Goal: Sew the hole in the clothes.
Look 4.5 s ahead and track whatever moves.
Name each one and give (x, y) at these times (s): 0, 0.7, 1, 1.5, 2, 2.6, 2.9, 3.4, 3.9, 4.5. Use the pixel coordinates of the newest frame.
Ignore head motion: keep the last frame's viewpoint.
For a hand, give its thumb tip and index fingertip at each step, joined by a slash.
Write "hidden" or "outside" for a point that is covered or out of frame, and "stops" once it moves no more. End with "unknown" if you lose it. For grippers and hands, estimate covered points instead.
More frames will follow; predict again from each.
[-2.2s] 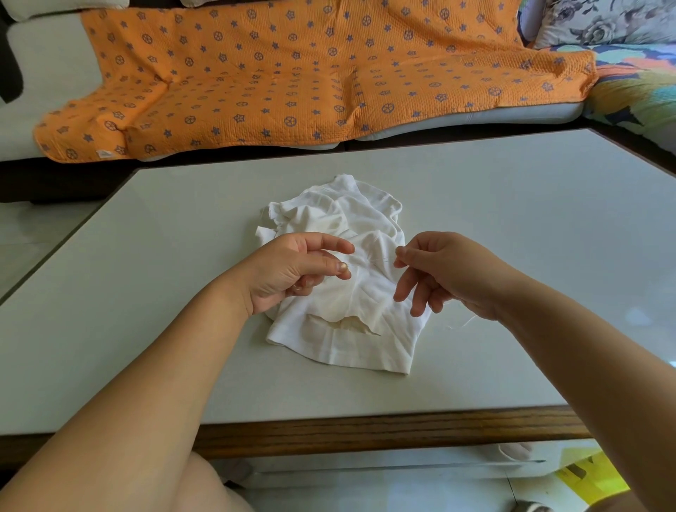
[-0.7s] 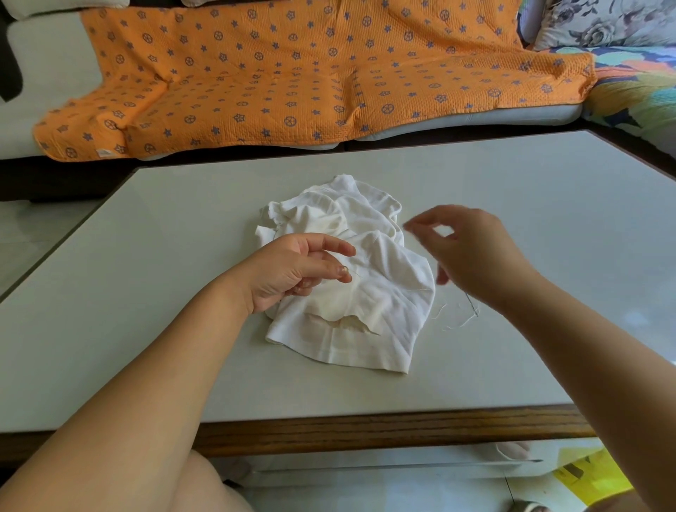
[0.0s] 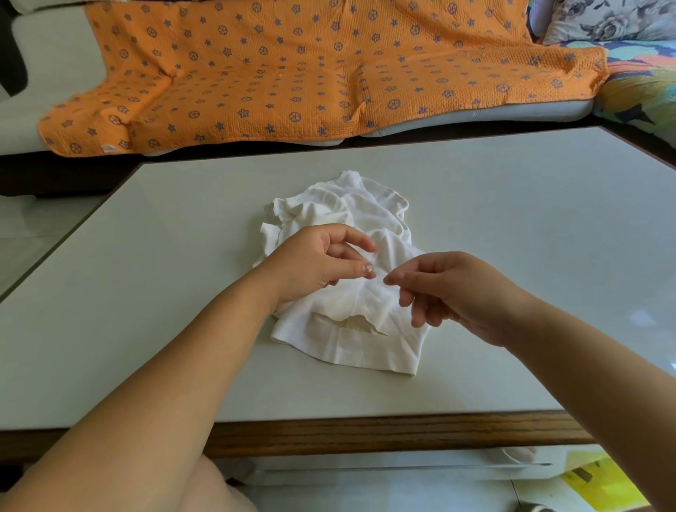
left hand: (365, 265)/(370, 249) (444, 257)/(439, 244) (406, 240)/(412, 241) (440, 263)/(444, 273) (420, 258)/(434, 264) (428, 265)/(441, 269) (425, 265)/(438, 269) (426, 264)/(436, 268) (424, 263)/(434, 268) (436, 263)/(454, 260)
right hand: (396, 277)/(388, 286) (441, 263)/(419, 261) (466, 255)/(451, 250) (441, 267)/(430, 254) (447, 276)/(438, 257) (438, 261)/(428, 267) (445, 258)/(433, 260) (452, 248)/(443, 246) (455, 245)/(447, 243) (448, 248)/(439, 244)

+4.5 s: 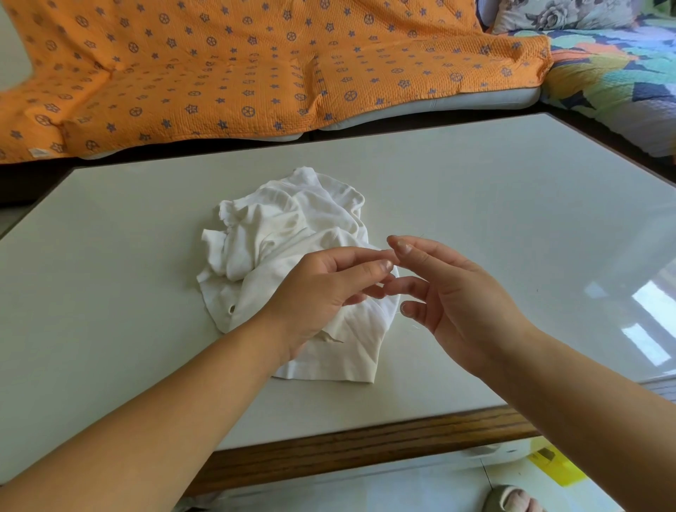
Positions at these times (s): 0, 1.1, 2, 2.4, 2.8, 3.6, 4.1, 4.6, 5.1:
white sewing thread: (395, 258) (388, 248) (390, 249) (390, 247) (388, 245) (381, 238) (387, 243) (392, 245) (394, 244)
left hand: (385, 264)/(402, 260) (372, 247)/(384, 249) (375, 246)/(387, 249) (375, 244)/(388, 247) (375, 243)/(386, 242) (378, 236)/(387, 238) (375, 242)/(385, 242) stops
right hand: (394, 248)/(385, 245) (394, 264)/(381, 242) (392, 262)/(378, 246) (388, 263)/(377, 251) (393, 252)/(379, 253) (393, 260)/(375, 245) (388, 251)/(386, 238) (400, 250)/(394, 252) (409, 247)/(400, 248)

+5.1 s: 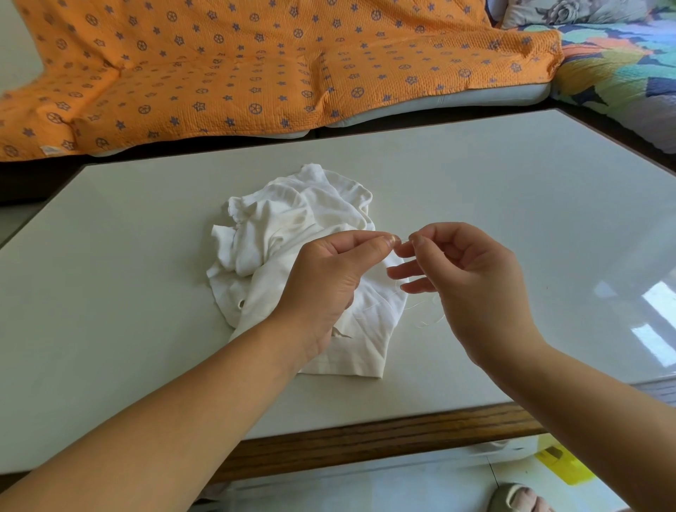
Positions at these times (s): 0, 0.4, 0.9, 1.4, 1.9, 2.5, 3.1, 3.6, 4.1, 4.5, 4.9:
white sewing thread: (404, 240) (406, 244) (402, 239) (405, 247) (397, 240) (398, 235) (383, 239) (374, 238) (404, 245) (411, 250) (413, 246)
sewing needle: hidden (447, 300) hidden hidden hidden (413, 305) (370, 312) hidden hidden hidden hidden
left hand: (386, 240)/(395, 240) (384, 236)/(390, 236) (381, 239)/(391, 239) (386, 241)/(391, 243) (389, 246)/(396, 253) (347, 270)/(351, 275) (328, 258)/(338, 264) (306, 228)/(312, 240) (262, 232)/(268, 242) (260, 257)/(260, 267) (247, 253)/(241, 272)
right hand: (419, 242)/(409, 244) (429, 249)/(409, 225) (413, 239)/(403, 245) (412, 254)/(402, 215) (407, 243)/(400, 244) (464, 206)/(458, 211) (470, 207)/(465, 203) (448, 245)/(440, 250) (483, 253)/(466, 250) (496, 249)/(473, 241) (490, 243)/(478, 240)

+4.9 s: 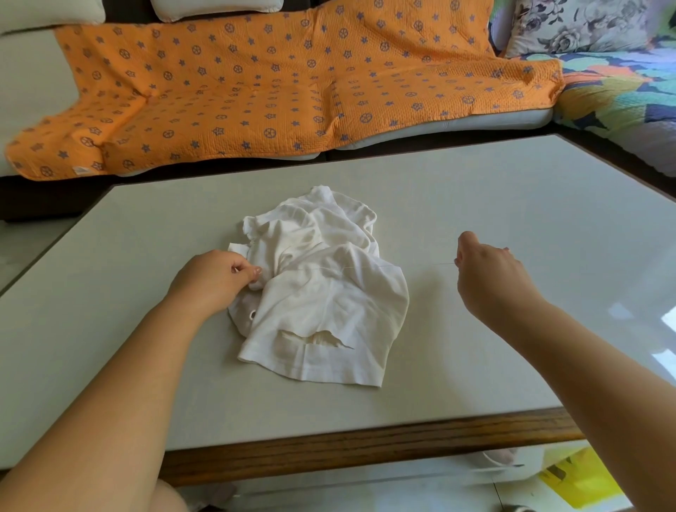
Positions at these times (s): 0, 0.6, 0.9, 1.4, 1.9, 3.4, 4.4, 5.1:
white sewing thread: (412, 264) (389, 248) (392, 253) (394, 260) (393, 274) (384, 282) (384, 282) (388, 269)
left hand: (259, 268)/(253, 285) (394, 259)/(406, 255) (378, 251)/(388, 261) (377, 253)/(394, 252) (389, 276)/(393, 276) (375, 282)/(383, 296) (388, 282)/(387, 278) (376, 269)/(381, 271)
right hand: (484, 263)/(472, 259) (388, 241)/(387, 245) (401, 250)/(399, 259) (404, 259)/(402, 271) (402, 263)/(392, 264) (392, 287)/(395, 289) (395, 287)/(394, 288) (412, 260)/(404, 257)

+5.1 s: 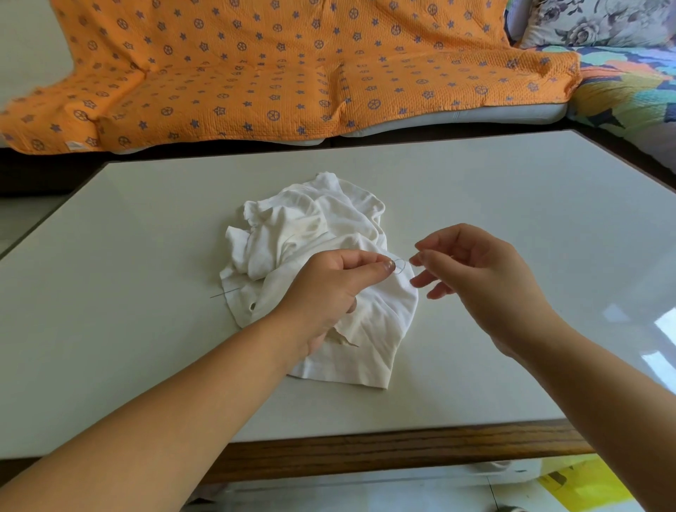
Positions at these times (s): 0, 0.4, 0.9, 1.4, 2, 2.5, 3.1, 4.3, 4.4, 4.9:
left hand: (388, 264)/(393, 266) (391, 264)/(397, 265) (388, 263)/(394, 265) (387, 264)/(394, 263) (391, 269)/(396, 267) (388, 258)/(394, 263) (382, 284)/(389, 233) (386, 264)/(395, 271) stops
right hand: (428, 256)/(419, 252) (408, 266)/(403, 265) (401, 266)/(401, 267) (404, 262)/(399, 260) (405, 263)/(398, 256) (406, 263)/(400, 256) (408, 262)/(402, 260) (404, 265)/(398, 261) stops

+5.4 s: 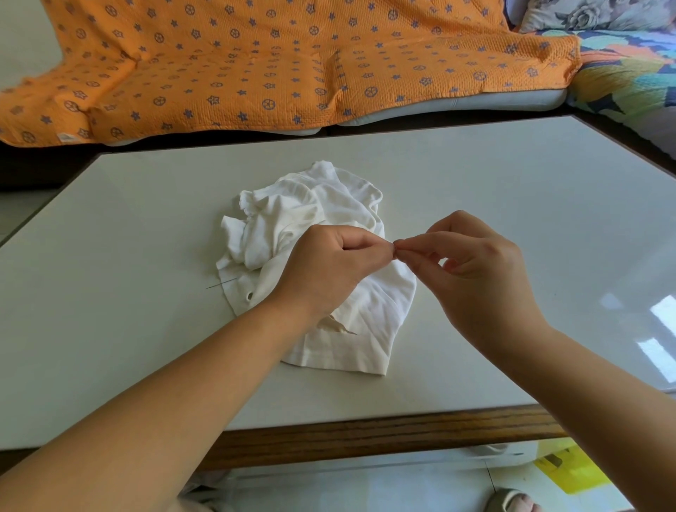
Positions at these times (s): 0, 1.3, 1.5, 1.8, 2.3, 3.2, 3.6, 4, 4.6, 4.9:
white sewing thread: (394, 247) (403, 254) (396, 247) (396, 252) (396, 253) (389, 253) (387, 257) (391, 250) (394, 255) (392, 263)
left hand: (389, 245)/(401, 251) (397, 252)/(409, 263) (388, 246)/(400, 258) (391, 254)/(404, 264) (387, 256)/(403, 244) (386, 253)/(399, 262) (384, 254)/(395, 264) (383, 251)/(393, 262) (383, 255)/(389, 272) (385, 260)/(388, 279)
right hand: (402, 252)/(397, 243) (413, 252)/(408, 261) (437, 250)/(407, 236) (402, 255)/(398, 255) (401, 251)/(403, 262) (403, 259)/(378, 258) (396, 260)/(393, 268) (393, 255)/(392, 256) (400, 259)/(405, 264) (399, 263)/(409, 268)

